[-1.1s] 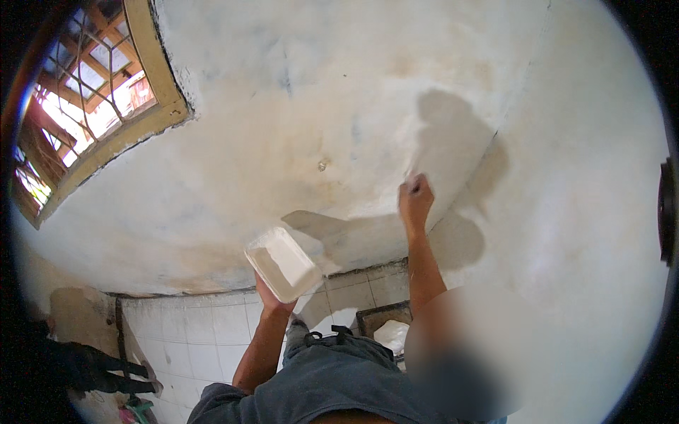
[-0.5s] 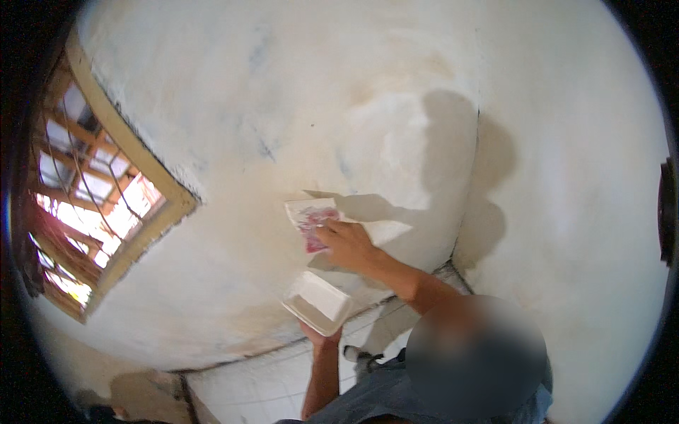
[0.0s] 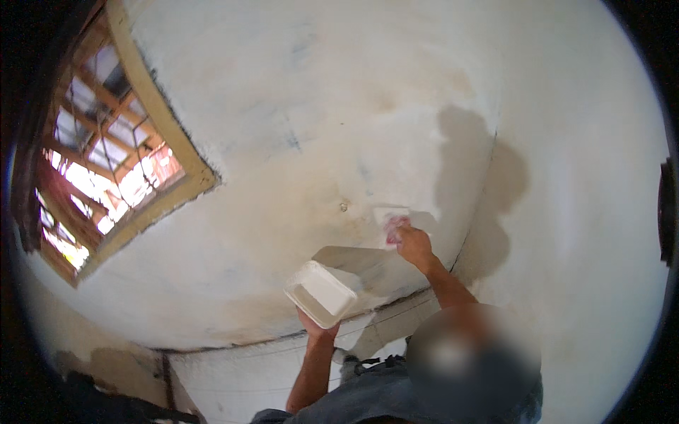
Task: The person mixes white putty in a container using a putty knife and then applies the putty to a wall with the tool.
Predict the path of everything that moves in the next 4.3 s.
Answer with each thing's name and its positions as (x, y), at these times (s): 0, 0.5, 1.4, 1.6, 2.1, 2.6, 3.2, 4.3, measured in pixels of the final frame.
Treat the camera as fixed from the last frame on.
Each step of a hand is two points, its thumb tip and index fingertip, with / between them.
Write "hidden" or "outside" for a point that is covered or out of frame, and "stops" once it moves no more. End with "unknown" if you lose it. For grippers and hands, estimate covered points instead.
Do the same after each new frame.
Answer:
white rectangular putty container: (320, 294) (329, 291) (336, 291) (335, 292) (329, 294) (337, 292) (332, 295) (339, 288)
red putty knife: (394, 225) (364, 183) (406, 103) (376, 224) (399, 205) (441, 123) (409, 184) (417, 202)
left hand: (299, 295)/(312, 279) (302, 295)/(316, 278) (313, 292)/(329, 273) (314, 293)/(328, 274) (309, 297)/(324, 278) (314, 294)/(328, 276) (310, 298)/(325, 278) (319, 286)/(334, 267)
right hand: (396, 232)/(390, 224) (368, 196)/(369, 179) (406, 120)/(410, 111) (384, 229)/(377, 214) (409, 219)/(403, 212) (431, 134)/(434, 133) (404, 198)/(404, 178) (424, 210)/(420, 201)

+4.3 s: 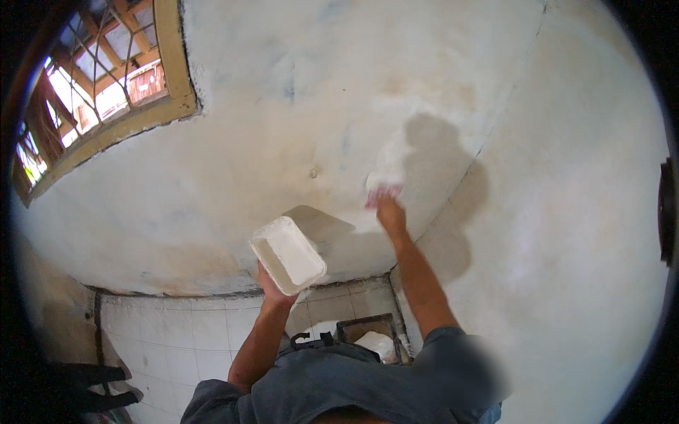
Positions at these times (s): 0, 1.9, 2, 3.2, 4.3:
white rectangular putty container: (287, 255) (309, 242) (308, 242) (289, 248) (281, 252)
red putty knife: (383, 191) (352, 205) (356, 199) (411, 130) (411, 164)
left hand: (268, 249)/(288, 233) (284, 233)/(307, 220) (283, 234)/(305, 222) (267, 242)/(284, 231) (258, 246)/(276, 234)
right hand: (388, 200)/(386, 191) (368, 202)/(360, 195) (374, 199)/(365, 191) (420, 115)/(423, 121) (416, 154)/(417, 155)

